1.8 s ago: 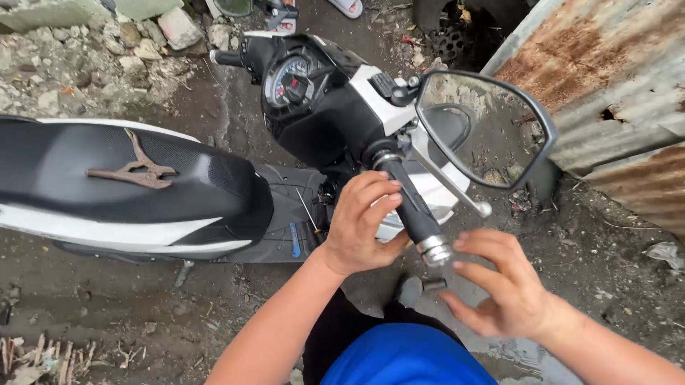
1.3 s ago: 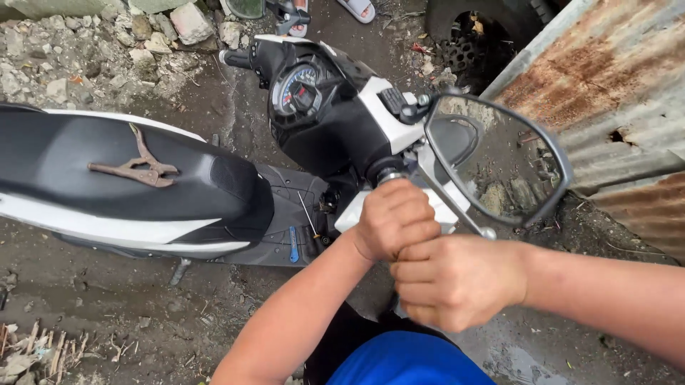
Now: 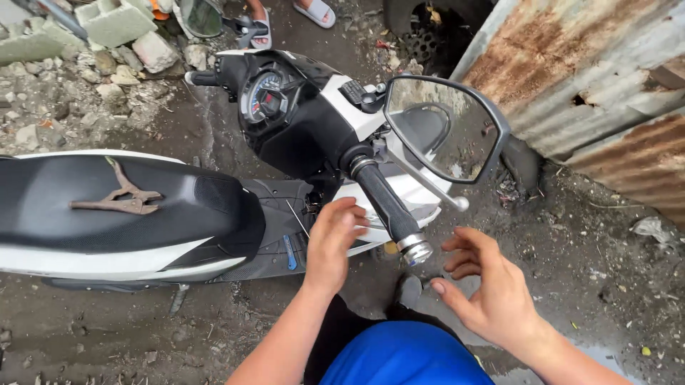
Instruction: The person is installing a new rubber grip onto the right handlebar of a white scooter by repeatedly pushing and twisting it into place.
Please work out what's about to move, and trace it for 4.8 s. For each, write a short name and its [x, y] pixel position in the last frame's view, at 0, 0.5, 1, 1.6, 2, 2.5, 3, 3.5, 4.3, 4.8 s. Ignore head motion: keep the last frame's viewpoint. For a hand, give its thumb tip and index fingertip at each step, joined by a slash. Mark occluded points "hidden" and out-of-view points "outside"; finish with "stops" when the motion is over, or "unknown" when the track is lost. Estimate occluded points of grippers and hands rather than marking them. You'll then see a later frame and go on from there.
left hand: [350, 217]/[360, 201] [371, 185]/[398, 184] [396, 204]/[401, 195] [404, 184]/[387, 199] [360, 212]/[388, 186] [339, 194]/[393, 179] [383, 167]/[375, 184] [392, 170]/[381, 185] [346, 203]/[354, 202] [370, 185]/[391, 195]
right hand: [435, 283]/[455, 232] [413, 207]/[390, 241] [377, 245]/[390, 236] [381, 245]/[402, 255] [431, 220]/[409, 231] [438, 202]/[386, 252] [380, 224]/[384, 225] [375, 234]/[391, 238] [488, 289]/[492, 314] [495, 317]/[494, 318]

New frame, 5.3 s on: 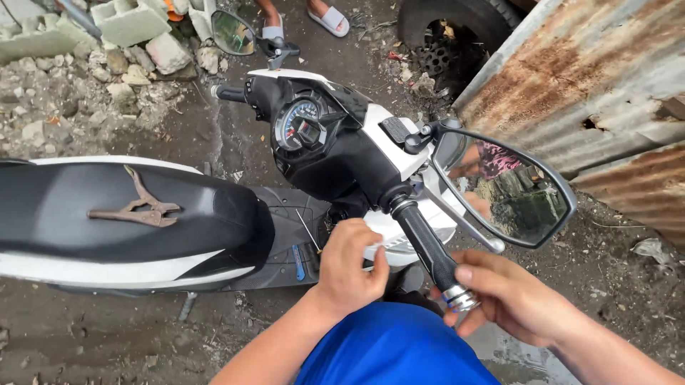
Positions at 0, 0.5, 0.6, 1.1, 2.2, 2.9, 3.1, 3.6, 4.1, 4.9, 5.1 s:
left hand: [386, 249]/[382, 235] [450, 222]/[438, 230] [448, 226]/[440, 234] [424, 280]/[439, 272] [439, 271]/[459, 262] [447, 304]/[468, 277] [449, 304]/[471, 277] [444, 292]/[460, 273] [444, 290]/[463, 268] [442, 281]/[453, 254] [449, 276]/[459, 249]
right hand: [456, 278]/[435, 267] [420, 281]/[438, 294] [456, 257]/[431, 289] [469, 293]/[461, 297] [441, 308]/[462, 274] [440, 321]/[475, 284] [433, 308]/[465, 280] [438, 315]/[465, 284] [464, 297]/[457, 282] [456, 274]/[426, 271] [460, 271]/[429, 280]

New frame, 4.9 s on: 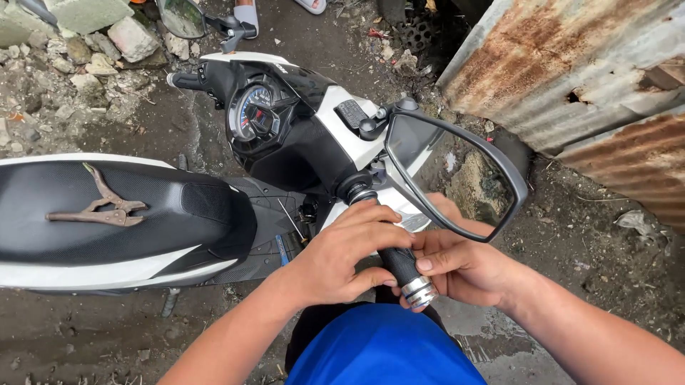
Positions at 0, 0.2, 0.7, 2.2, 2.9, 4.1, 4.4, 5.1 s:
left hand: [397, 277]/[411, 247] [403, 273]/[417, 242] [376, 256]/[403, 240] [401, 247]/[391, 237] [421, 228]/[405, 225] [403, 247]/[416, 239] [414, 260]/[414, 246] [412, 223]/[395, 237]
right hand: [418, 267]/[391, 263] [422, 264]/[393, 272] [431, 264]/[397, 255] [395, 255]/[388, 273] [374, 290]/[415, 244] [439, 289]/[449, 253] [382, 285]/[421, 265] [386, 274]/[403, 258]

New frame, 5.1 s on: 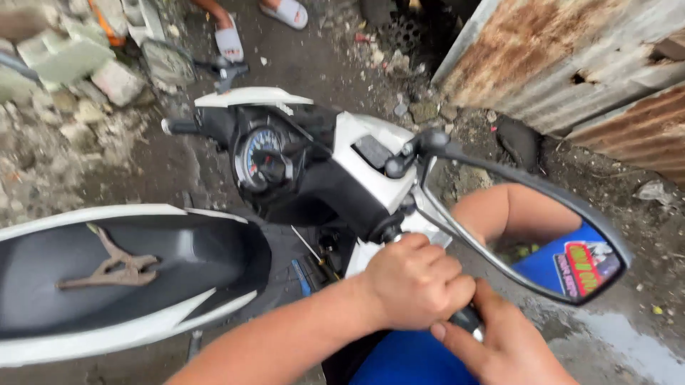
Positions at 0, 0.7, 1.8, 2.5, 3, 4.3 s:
black rubber grip with chrome ends: [437, 287] [436, 290] [443, 304] [437, 293] [438, 297] [442, 306]
left hand: [462, 275]/[443, 291] [410, 305]/[439, 283] [472, 343]/[465, 307] [394, 268]/[426, 263] [468, 264]/[449, 279] [397, 277]/[434, 257]
right hand: [434, 326]/[448, 301] outside/[520, 330] [463, 350]/[493, 341] [450, 343]/[462, 336] [436, 342]/[456, 342] [478, 322]/[466, 313]

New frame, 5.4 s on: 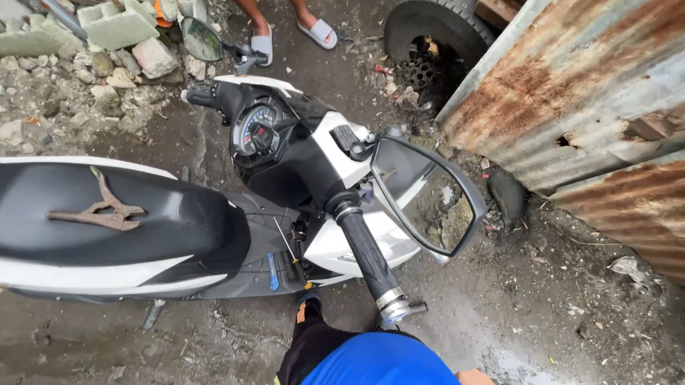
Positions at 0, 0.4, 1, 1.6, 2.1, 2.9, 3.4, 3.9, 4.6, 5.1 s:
black rubber grip with chrome ends: [369, 258] [369, 258] [369, 258] [376, 245] [366, 252] [368, 247] [365, 253] [368, 249] [364, 252] [373, 253]

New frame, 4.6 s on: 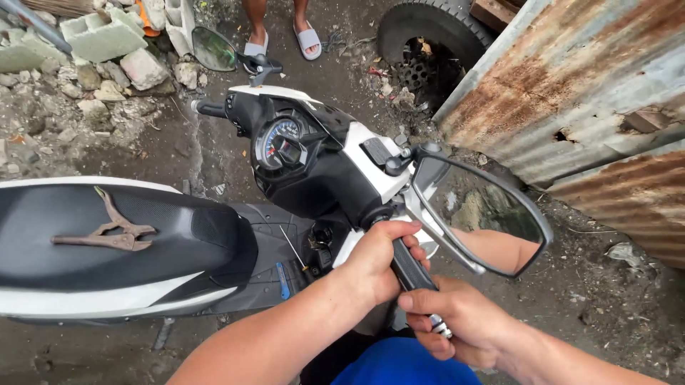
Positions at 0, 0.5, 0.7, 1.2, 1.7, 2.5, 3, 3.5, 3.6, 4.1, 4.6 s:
left hand: [421, 224]/[409, 240] [354, 306]/[343, 288] [391, 303]/[375, 299] [446, 266]/[437, 270] [436, 263]/[428, 271] [382, 274]/[376, 263] [368, 216]/[407, 208] [409, 230]/[400, 245] [414, 227]/[402, 239] [324, 274]/[382, 271] [341, 328]/[343, 314]
right hand: [399, 298]/[425, 309] [506, 332]/[496, 315] [488, 320]/[472, 299] [414, 301]/[440, 321] [414, 290]/[434, 317] [467, 329]/[457, 290] [402, 299]/[417, 307] [419, 303]/[427, 317] [416, 298]/[425, 309] [485, 288]/[445, 297] [478, 310]/[457, 292]

